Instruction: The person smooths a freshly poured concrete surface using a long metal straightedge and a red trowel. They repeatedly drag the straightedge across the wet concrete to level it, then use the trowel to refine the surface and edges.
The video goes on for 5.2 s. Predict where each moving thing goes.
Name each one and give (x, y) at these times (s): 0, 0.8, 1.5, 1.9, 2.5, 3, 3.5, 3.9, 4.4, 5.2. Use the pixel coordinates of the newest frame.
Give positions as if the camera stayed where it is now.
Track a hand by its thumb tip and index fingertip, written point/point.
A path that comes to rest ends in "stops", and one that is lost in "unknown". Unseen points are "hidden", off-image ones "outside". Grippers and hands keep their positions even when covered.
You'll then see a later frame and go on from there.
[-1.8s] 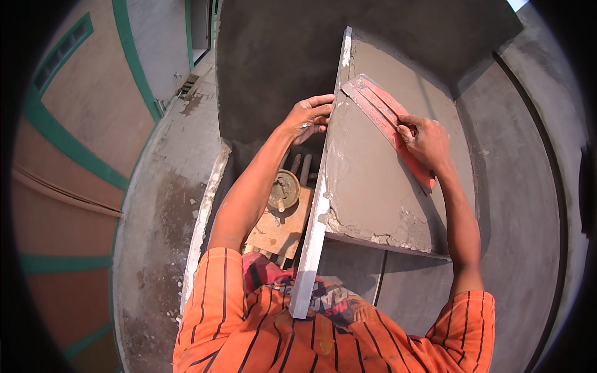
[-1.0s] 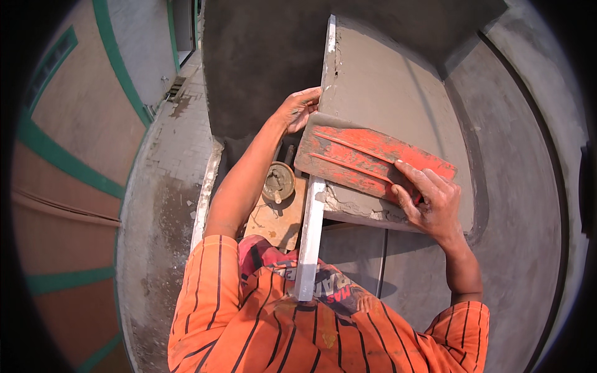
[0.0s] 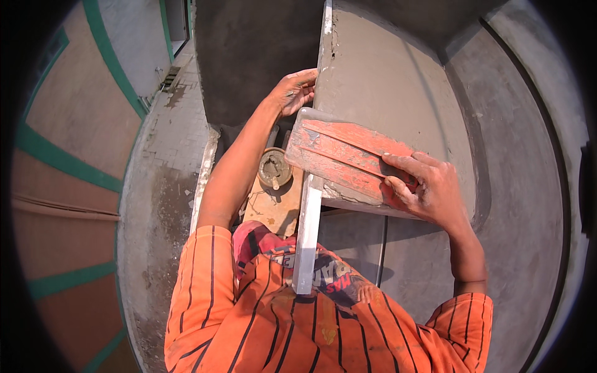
red trowel: (356, 160) (349, 161) (354, 174) (397, 101) (439, 72) (354, 81) (453, 48) (450, 120) (408, 146) (405, 222)
left hand: (317, 72)/(325, 73) (316, 71)/(325, 72) (317, 72)/(326, 73) (315, 73)/(324, 73) (318, 72)/(325, 73) (317, 77)/(322, 77) (318, 74)/(321, 77) (315, 72)/(315, 73) (315, 92)/(315, 75) (308, 88)/(309, 69)
right hand: (392, 181)/(392, 160) (385, 169)/(378, 152) (387, 190)/(386, 168) (409, 98)/(408, 93) (467, 106)/(461, 77) (362, 115)/(346, 117) (470, 68)/(462, 47) (458, 147)/(462, 129) (430, 162)/(432, 140) (354, 276)/(374, 264)

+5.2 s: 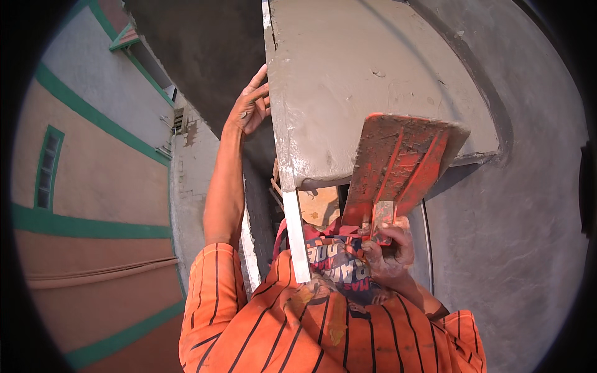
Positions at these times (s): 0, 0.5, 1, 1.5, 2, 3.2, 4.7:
red trowel: (399, 173) (362, 183) (403, 89) (327, 87) (363, 5) (335, 61) (420, 29)
right hand: (361, 243)/(377, 226) (337, 222)/(343, 219) (445, 148)/(445, 101) (357, 93)/(342, 71) outside (350, 54)/(340, 47) (403, 15)/(408, 17)

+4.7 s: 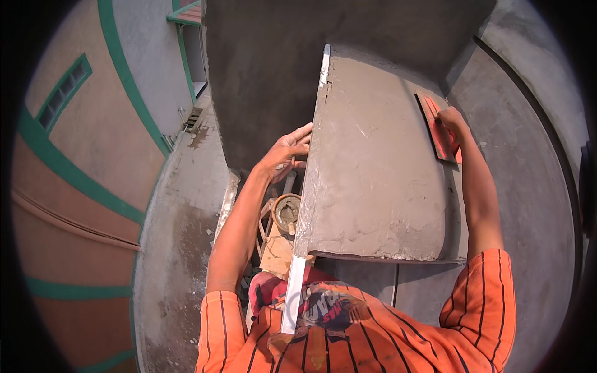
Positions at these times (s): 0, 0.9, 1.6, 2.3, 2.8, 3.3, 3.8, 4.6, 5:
red trowel: (439, 128) (344, 172) (447, 122) (368, 231) (382, 89) (449, 117) (389, 79) (461, 141) (426, 127)
left hand: (311, 148)/(311, 127) (308, 148)/(305, 130) (309, 153)/(307, 131) (310, 148)/(309, 127) (311, 155)/(309, 132) (307, 156)/(303, 135) (315, 156)/(309, 134) (312, 153)/(305, 132) (309, 151)/(300, 134)
right hand: (430, 112)/(433, 114) (370, 181)/(363, 161) (435, 107)/(440, 108) (400, 241)/(390, 219) (386, 90)/(386, 83) (444, 99)/(445, 104) (382, 65)/(383, 74) (458, 126)/(458, 133) (431, 111)/(428, 121)

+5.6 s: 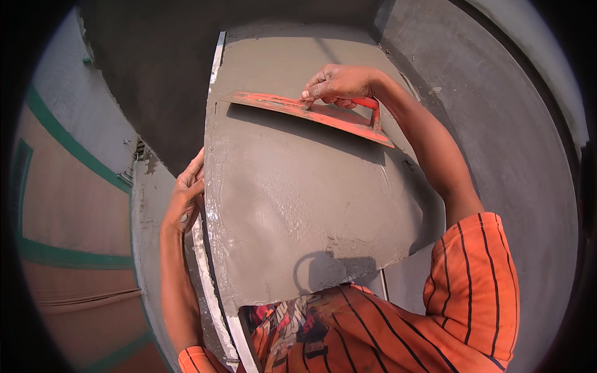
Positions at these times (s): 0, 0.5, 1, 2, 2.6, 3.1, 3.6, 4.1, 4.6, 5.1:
red trowel: (310, 113) (424, 117) (424, 103) (390, 148) (364, 130) (432, 153) (371, 149) (333, 153) (428, 157) (285, 215)
left hand: (212, 182)/(208, 150) (219, 173)/(219, 143) (213, 181)/(210, 148) (211, 165)/(209, 148) (213, 213)/(208, 161) (216, 197)/(212, 149) (217, 193)/(213, 146) (216, 195)/(212, 149) (221, 192)/(217, 147) (215, 187)/(211, 145)
right hand: (306, 94)/(311, 105) (419, 103)/(421, 110) (421, 88)/(421, 97) (399, 135)/(396, 138) (361, 111)/(362, 120) (430, 133)/(426, 140) (368, 136)/(368, 142) (338, 159)/(348, 156) (424, 140)/(426, 141) (296, 188)/(299, 178)

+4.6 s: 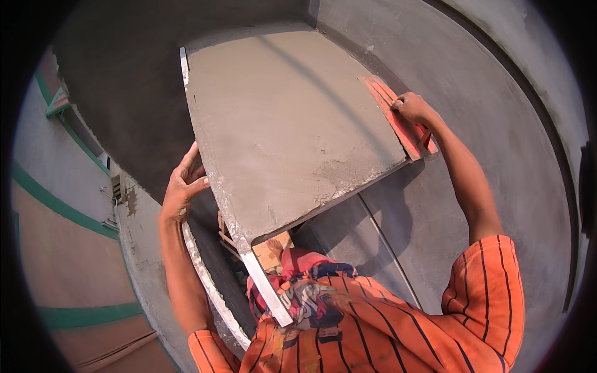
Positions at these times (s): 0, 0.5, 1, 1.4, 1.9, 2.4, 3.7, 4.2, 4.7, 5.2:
red trowel: (399, 116) (283, 180) (377, 109) (283, 145) (296, 167) (259, 57) (297, 179) (222, 63) (296, 47) (307, 181)
right hand: (391, 100)/(394, 102) (289, 148)/(288, 145) (370, 91)/(370, 101) (273, 125)/(281, 132) (325, 162)/(305, 148) (255, 52)/(258, 49) (324, 163)/(303, 154) (223, 59)/(223, 54) (299, 40)/(304, 43) (329, 161)/(311, 154)

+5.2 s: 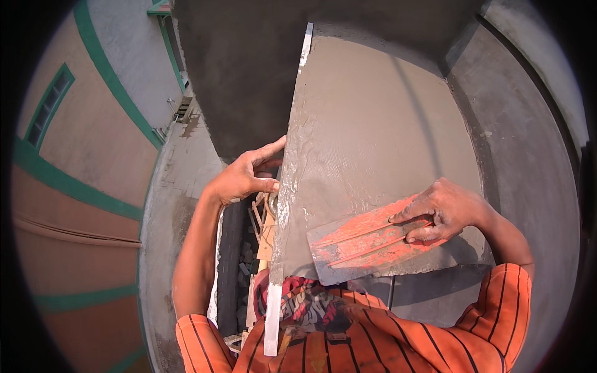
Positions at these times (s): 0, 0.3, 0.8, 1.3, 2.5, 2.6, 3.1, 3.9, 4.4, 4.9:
red trowel: (375, 239) (344, 98) (431, 88) (383, 133) (394, 198) (438, 148) (465, 140) (361, 164) (356, 182) (373, 165)
left hand: (281, 191)/(287, 140) (281, 195)/(286, 143) (276, 201)/(279, 146) (278, 200)/(279, 144) (279, 195)/(280, 141) (282, 196)/(282, 141) (278, 199)/(280, 143) (299, 152)/(303, 112) (294, 166)/(298, 123) (291, 171)/(295, 124)
right hand: (406, 234)/(393, 215) (359, 103)/(354, 90) (429, 77)/(436, 77) (392, 128)/(390, 122) (414, 183)/(401, 183) (446, 139)/(437, 149) (461, 123)/(459, 133) (377, 164)/(372, 150) (387, 187)/(378, 166) (400, 174)/(398, 153)

